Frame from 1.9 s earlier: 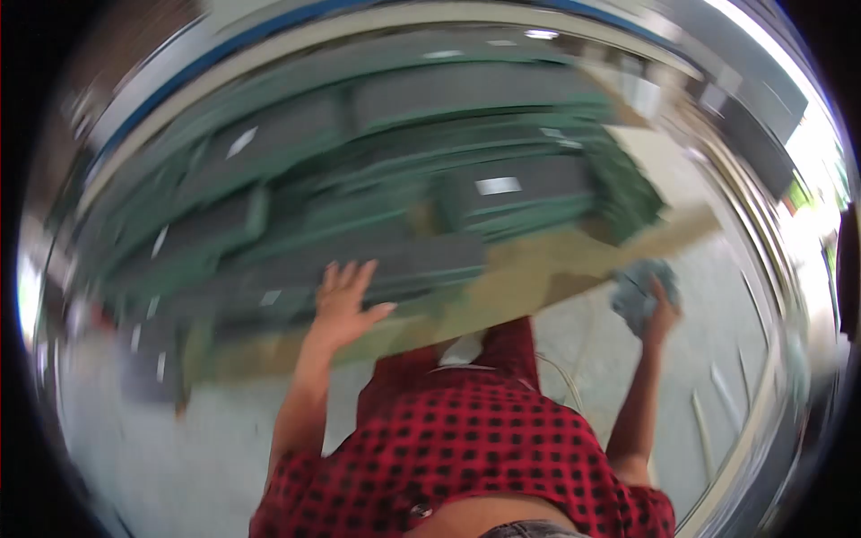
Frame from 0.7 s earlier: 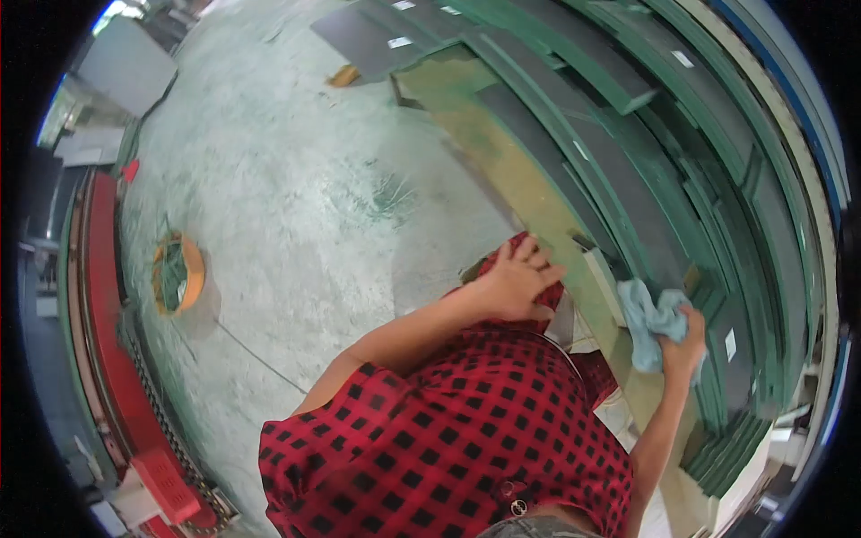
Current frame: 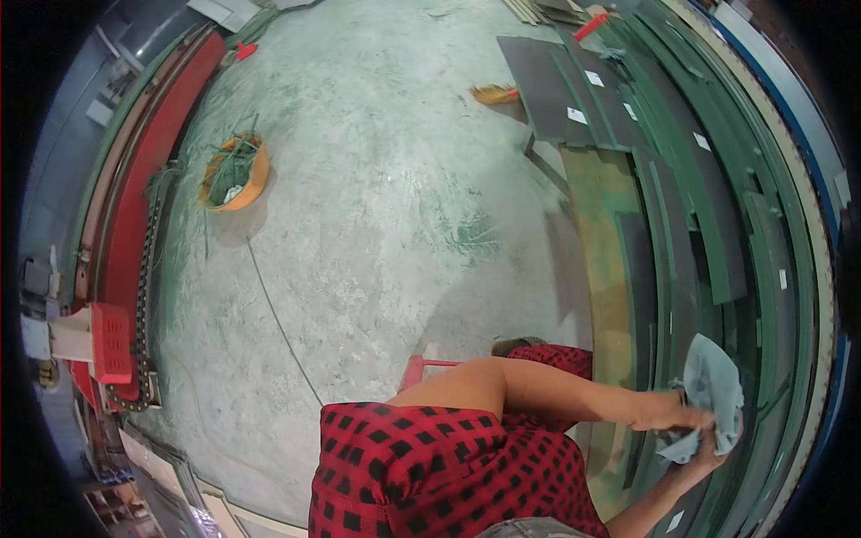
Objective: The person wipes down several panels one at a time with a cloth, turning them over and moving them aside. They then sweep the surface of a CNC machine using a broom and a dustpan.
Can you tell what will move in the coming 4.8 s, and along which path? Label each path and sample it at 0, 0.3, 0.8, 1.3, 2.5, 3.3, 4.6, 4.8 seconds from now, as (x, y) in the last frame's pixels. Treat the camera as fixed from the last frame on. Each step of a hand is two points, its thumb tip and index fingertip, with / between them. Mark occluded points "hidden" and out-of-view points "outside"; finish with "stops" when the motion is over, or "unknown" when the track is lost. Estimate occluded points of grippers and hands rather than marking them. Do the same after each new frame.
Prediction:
light blue cloth: (713, 390) (703, 382) (673, 387) (636, 185) (672, 396) (673, 393) (694, 380) (701, 387)
left hand: (703, 432)/(719, 410) (706, 406)/(712, 406) (637, 333)/(646, 289) (557, 322)/(558, 290) (583, 157)/(679, 206) (572, 365)/(562, 359) (692, 260)/(701, 224) (692, 261)/(702, 224)
right hand: (712, 419)/(730, 408) (689, 422)/(719, 401) (677, 398)/(698, 378) (644, 191)/(651, 165) (661, 375)/(686, 354) (678, 405)/(704, 386) (688, 404)/(709, 387) (696, 402)/(714, 386)

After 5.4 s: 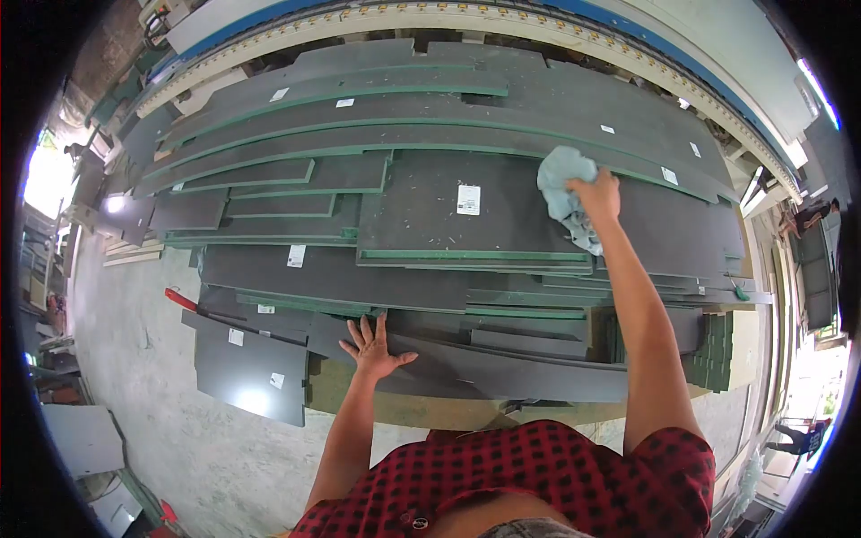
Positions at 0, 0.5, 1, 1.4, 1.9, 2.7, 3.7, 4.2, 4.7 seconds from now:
light blue cloth: (565, 188) (488, 191) (273, 284) (549, 219) (305, 290) (507, 192) (416, 219) (412, 219) (406, 216)
right hand: (568, 186)/(593, 172) (444, 193)/(465, 166) (290, 289)/(296, 254) (553, 209)/(573, 185) (312, 302)/(299, 263) (489, 186)/(514, 163) (398, 232)/(399, 198) (398, 230)/(399, 196) (398, 224)/(403, 193)

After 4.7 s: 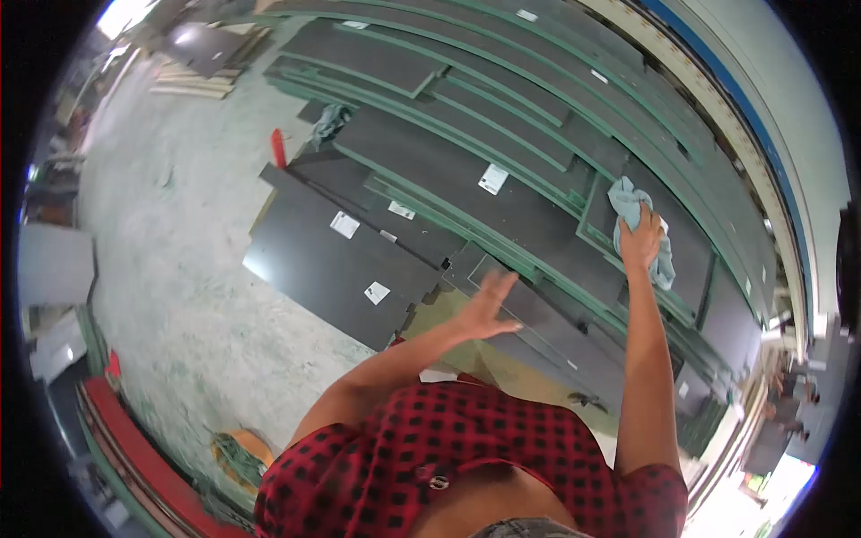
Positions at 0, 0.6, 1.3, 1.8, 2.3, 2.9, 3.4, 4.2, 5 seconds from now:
light blue cloth: (635, 221) (637, 226) (648, 305) (652, 301) (500, 228) (630, 264) (537, 230) (465, 195) (263, 208)
left hand: (514, 326)/(508, 275) (337, 314)/(324, 297) (349, 330)/(339, 311) (336, 296)/(331, 276) (323, 296)/(317, 281) (313, 320)/(305, 304) (303, 317)/(298, 307) (272, 307)/(270, 303) (248, 206)/(276, 194)
right hand: (623, 221)/(643, 202) (619, 218)/(636, 202) (668, 311)/(678, 302) (662, 296)/(680, 301) (524, 247)/(530, 214) (631, 262)/(645, 246) (553, 245)/(570, 229) (461, 203)/(487, 191) (256, 212)/(265, 179)

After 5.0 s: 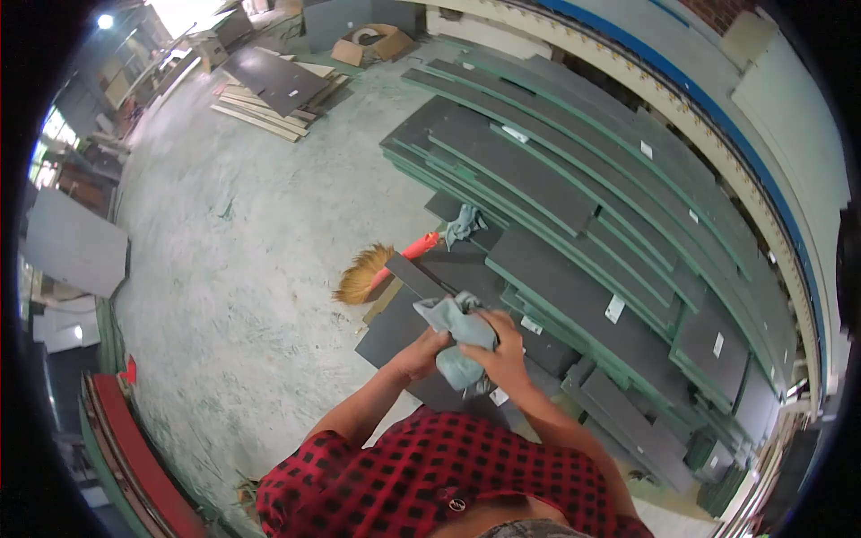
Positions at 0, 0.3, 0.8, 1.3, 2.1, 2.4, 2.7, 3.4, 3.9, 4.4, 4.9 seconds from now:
light blue cloth: (460, 336) (477, 362) (483, 399) (487, 400) (449, 235) (512, 158) (520, 153) (419, 145) (541, 170) (633, 177) (349, 102)
left hand: (444, 331)/(449, 311) (455, 347)/(484, 339) (471, 399)/(486, 385) (480, 397)/(484, 381) (444, 251)/(455, 202) (503, 173)/(510, 129) (506, 160)/(509, 145) (407, 127)/(408, 136) (477, 177)/(485, 144) (477, 175)/(491, 154) (477, 173)/(486, 147)
right hand: (467, 347)/(478, 315) (489, 372)/(488, 345) (484, 426)/(500, 392) (494, 420)/(499, 398) (460, 247)/(475, 223) (503, 281)/(521, 268) (482, 356)/(491, 344) (423, 212)/(449, 187) (550, 159)/(562, 154) (635, 166)/(656, 158) (362, 109)/(358, 93)

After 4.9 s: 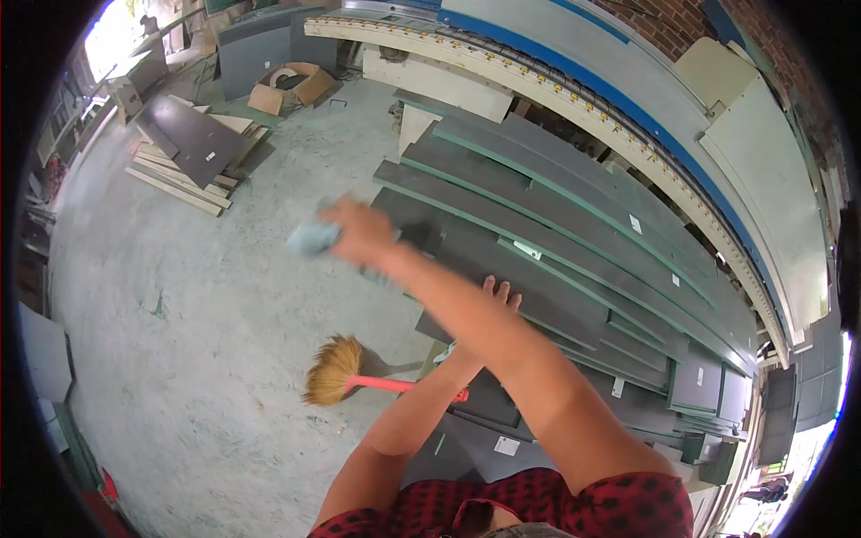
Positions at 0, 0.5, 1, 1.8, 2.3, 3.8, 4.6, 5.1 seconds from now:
light blue cloth: (320, 237) (463, 323) (539, 404) (524, 460) (599, 462) (526, 465) (502, 469) (623, 402)
left hand: (511, 326)/(519, 293) (524, 406)/(530, 372) (410, 447)/(399, 416) outside/(432, 531) unknown
right hand: (342, 248)/(330, 220) (466, 331)/(478, 306) (547, 407)/(555, 380) (543, 459)/(536, 445) (608, 469)/(614, 457) (535, 474)/(556, 460) (526, 472)/(530, 450) (636, 401)/(641, 402)

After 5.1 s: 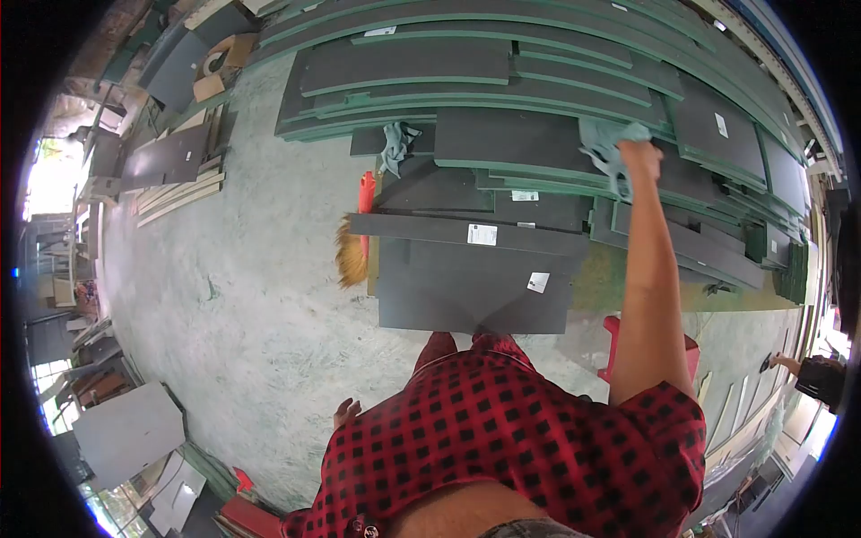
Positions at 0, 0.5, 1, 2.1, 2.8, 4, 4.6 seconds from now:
light blue cloth: (608, 149) (411, 164) (609, 155) (536, 257) (689, 269) (431, 355) (375, 446)
left hand: (347, 384)/(340, 379) (354, 371)/(347, 366) (372, 356)/(362, 349) (384, 389)/(376, 378) unknown
right hand: (622, 142)/(637, 148) (428, 157)/(436, 144) (590, 166)/(600, 144) (543, 249)/(550, 225) (695, 284)/(704, 284) (492, 306)/(477, 288) (380, 364)/(369, 332)

